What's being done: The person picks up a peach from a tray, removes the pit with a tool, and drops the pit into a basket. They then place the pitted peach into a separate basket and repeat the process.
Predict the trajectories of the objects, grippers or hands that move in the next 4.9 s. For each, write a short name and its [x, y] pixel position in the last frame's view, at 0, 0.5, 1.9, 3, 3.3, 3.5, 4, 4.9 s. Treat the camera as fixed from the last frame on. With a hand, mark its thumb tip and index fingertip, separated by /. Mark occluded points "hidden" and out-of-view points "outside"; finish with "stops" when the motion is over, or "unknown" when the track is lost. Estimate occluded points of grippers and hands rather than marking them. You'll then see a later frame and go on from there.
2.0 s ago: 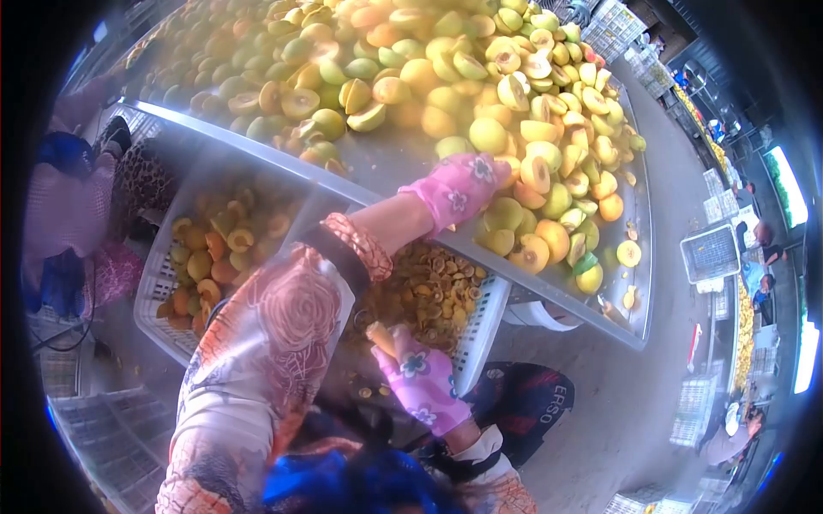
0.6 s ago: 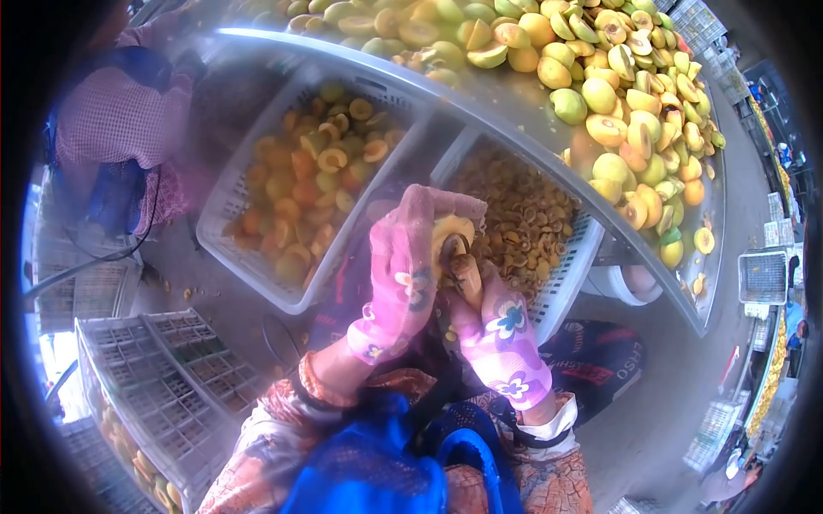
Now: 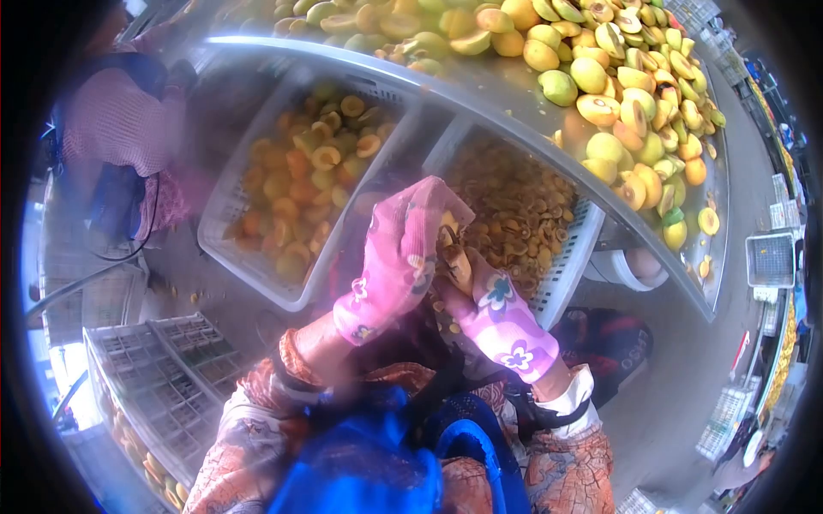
wooden-handled pitting tool: [455, 257] [455, 254] [451, 270] [420, 261] [415, 273] [409, 269] [370, 254] [614, 112]
yellow peach half: [447, 229] [453, 227] hidden hidden [420, 248] [401, 232] [354, 214] hidden
left hand: [451, 208]/[454, 214] [451, 206]/[467, 209] [476, 189]/[477, 188] [444, 181]/[452, 223] [455, 193]/[450, 230] [400, 168]/[429, 208] [324, 141]/[383, 199] [383, 39]/[376, 15]
right hand: [440, 284]/[449, 257] [441, 298]/[435, 262] [436, 296]/[421, 303] [417, 289]/[428, 304] [403, 302]/[423, 328] [388, 292]/[410, 314] [350, 290]/[373, 304] [619, 134]/[614, 128]

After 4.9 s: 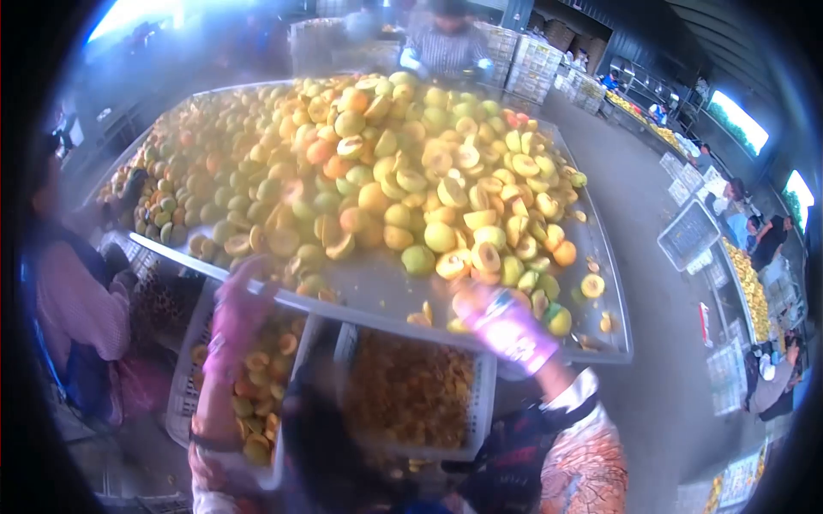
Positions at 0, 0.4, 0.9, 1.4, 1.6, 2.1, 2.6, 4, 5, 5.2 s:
wooden-handled pitting tool: [450, 288] [543, 199] [460, 209] [510, 198] [512, 204] [496, 246] [422, 433] [390, 422] [406, 417] [397, 419]
orange peach half: hidden hidden hidden hidden hidden [466, 281] [329, 439] [385, 417] [374, 408] [377, 413]
left hand: [272, 286]/[262, 261] [456, 172]/[438, 154] [419, 217]/[420, 207] [372, 204]/[378, 198] [378, 214]/[383, 208] [363, 243]/[420, 258] [320, 428]/[327, 401] [374, 405]/[381, 391] [346, 385]/[362, 375] [352, 395]/[378, 376]
right hand: [456, 307]/[455, 297] [535, 202]/[542, 197] [460, 221]/[460, 211] [509, 205]/[515, 193] [507, 221]/[513, 209] [477, 281]/[469, 250] [418, 452]/[421, 424] [394, 445]/[398, 427] [401, 446]/[397, 425] [394, 445]/[387, 425]

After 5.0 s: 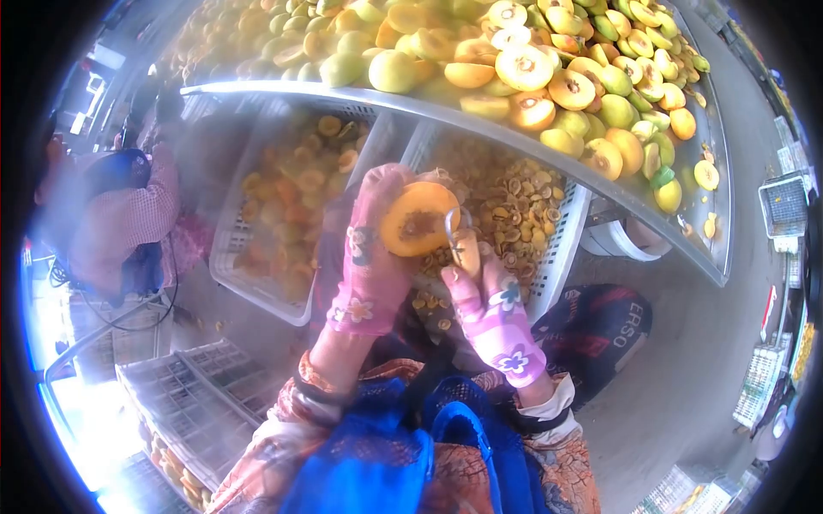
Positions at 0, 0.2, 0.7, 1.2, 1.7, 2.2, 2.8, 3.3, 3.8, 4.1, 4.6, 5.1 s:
wooden-handled pitting tool: [463, 244] [451, 246] [436, 263] [434, 259] [445, 269] [426, 271] [400, 245] [382, 211] [421, 213] [447, 209] [435, 214] [442, 233]
orange peach half: [419, 220] [419, 223] [434, 222] [444, 221] [450, 239] [435, 241] [409, 216] [392, 165] [433, 168] [455, 166] [454, 166] [471, 182]
left hand: [384, 177]/[412, 171] [385, 186]/[431, 170] [409, 199]/[432, 194] [435, 191]/[458, 199] [447, 201]/[465, 221] [437, 215]/[448, 221] [421, 199]/[428, 205] [365, 121]/[404, 144] [407, 123]/[445, 149] [412, 114]/[444, 121] [409, 116]/[446, 128] [450, 142]/[470, 157]
right hand: [447, 285]/[448, 253] [439, 283]/[436, 251] [435, 306]/[418, 279] [418, 283]/[416, 297] [444, 288]/[429, 297] [411, 292]/[417, 300] [403, 272]/[388, 273] [382, 246]/[387, 266] [411, 244]/[418, 264] [434, 243]/[436, 266] [429, 242]/[429, 205] [427, 261]/[423, 237]

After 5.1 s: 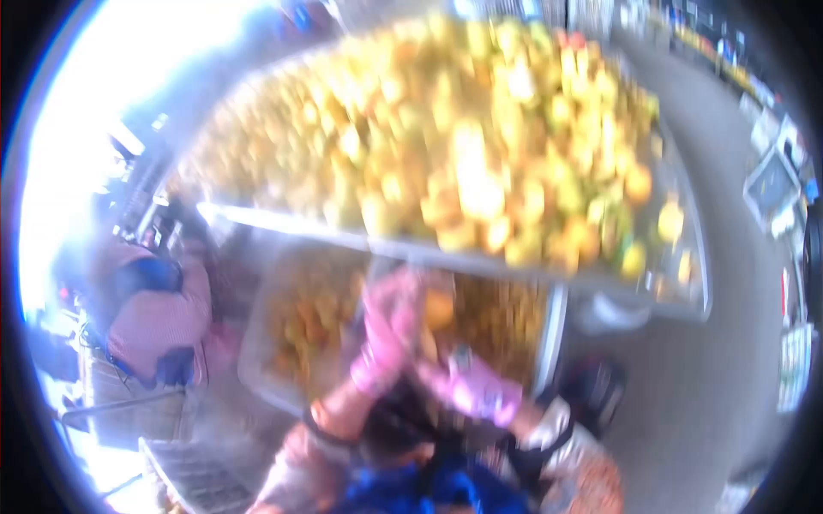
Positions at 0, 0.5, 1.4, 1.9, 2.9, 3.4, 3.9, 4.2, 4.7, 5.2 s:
wooden-handled pitting tool: [427, 344] [424, 322] [455, 337] [445, 329] [419, 308] [387, 316] [403, 323] [413, 343] [376, 350] [432, 325]
orange peach half: [436, 308] [416, 286] [342, 283] hidden hidden hidden hidden hidden hidden hidden
yellow-green peach half: [343, 212] [343, 212] [343, 212] [343, 212] [334, 264] [362, 296] [370, 301] [389, 317] [389, 327] [329, 298]
left hand: [416, 285]/[436, 289] [387, 265]/[417, 269] [299, 256]/[338, 255] [263, 318]/[253, 310] [349, 266]/[328, 228] [330, 281]/[360, 262] [338, 288]/[368, 268] [374, 287]/[394, 294] [390, 301]/[397, 322] [294, 272]/[320, 276]
right hand: [416, 366]/[414, 348] [414, 357]/[414, 326] [457, 347]/[467, 335] [469, 368]/[476, 366] [406, 348]/[413, 315] [378, 350]/[381, 315] [395, 357]/[379, 330] [401, 382]/[393, 366] [371, 371]/[389, 386] [428, 353]/[427, 360]

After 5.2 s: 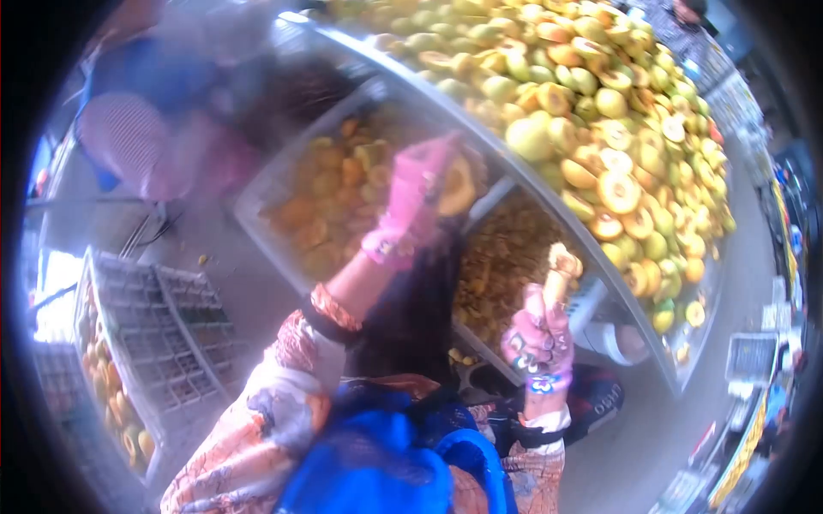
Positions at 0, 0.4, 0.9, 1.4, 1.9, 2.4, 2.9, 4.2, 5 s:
wooden-handled pitting tool: [557, 280] [529, 285] [502, 289] [499, 272] [480, 286] [494, 294] [501, 291] [492, 270] [507, 283]
large pale yellow peach half: [530, 139] [530, 139] [525, 120] [460, 219] [467, 259] [506, 266] [521, 262] [510, 237] [498, 261]
left hand: [449, 136]/[463, 158] [424, 132]/[408, 105] [519, 93]/[546, 92] [433, 161]/[489, 173] [458, 228]/[494, 228] [515, 242]/[527, 248] [536, 244]/[536, 242] [517, 215]/[523, 226] [532, 259]/[527, 262]
right hand: [541, 303]/[526, 307] [483, 333]/[494, 327] [497, 309]/[503, 294] [470, 299]/[500, 276] [456, 316]/[471, 283] [478, 316]/[485, 283] [479, 312]/[487, 278] [475, 284]/[472, 280] [495, 303]/[491, 319]

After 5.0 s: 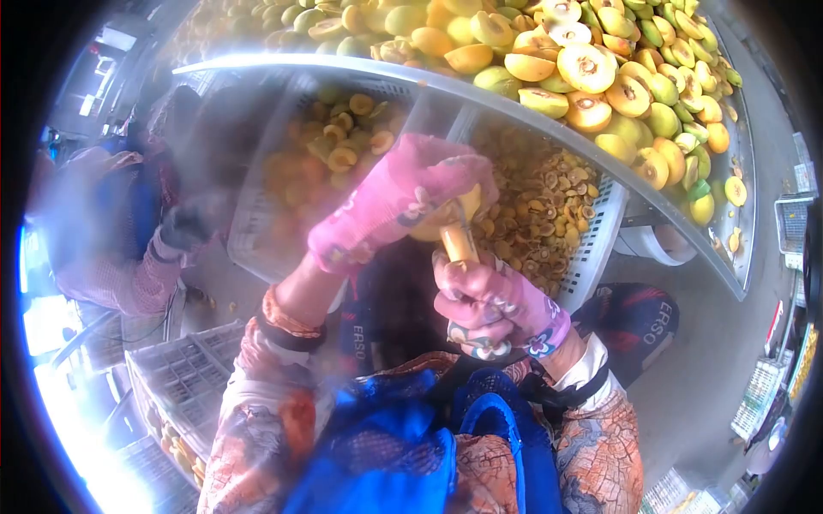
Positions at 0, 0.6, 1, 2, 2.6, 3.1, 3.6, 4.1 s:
wooden-handled pitting tool: [458, 242] [506, 241] [499, 262] [558, 208] [489, 248] [554, 185] [546, 215] [544, 212]
large pale yellow peach half: [447, 213] [457, 206] [502, 209] [336, 192] hidden hidden hidden hidden
orange peach half with dark pit: hidden hidden hidden hidden hidden [525, 218] [434, 210] [492, 236]
left hand: [477, 199]/[483, 201] [483, 201]/[491, 176] [524, 213]/[520, 202] [323, 156]/[345, 156] [463, 63]/[454, 47] [478, 223]/[511, 177] [368, 171]/[438, 157] [506, 241]/[499, 193]
right hand: [445, 274]/[456, 292] [498, 280]/[480, 253] [492, 277]/[486, 284] [496, 262]/[513, 248] [490, 261]/[497, 246] [562, 204]/[520, 208] [522, 245]/[514, 230] [527, 234]/[518, 230]

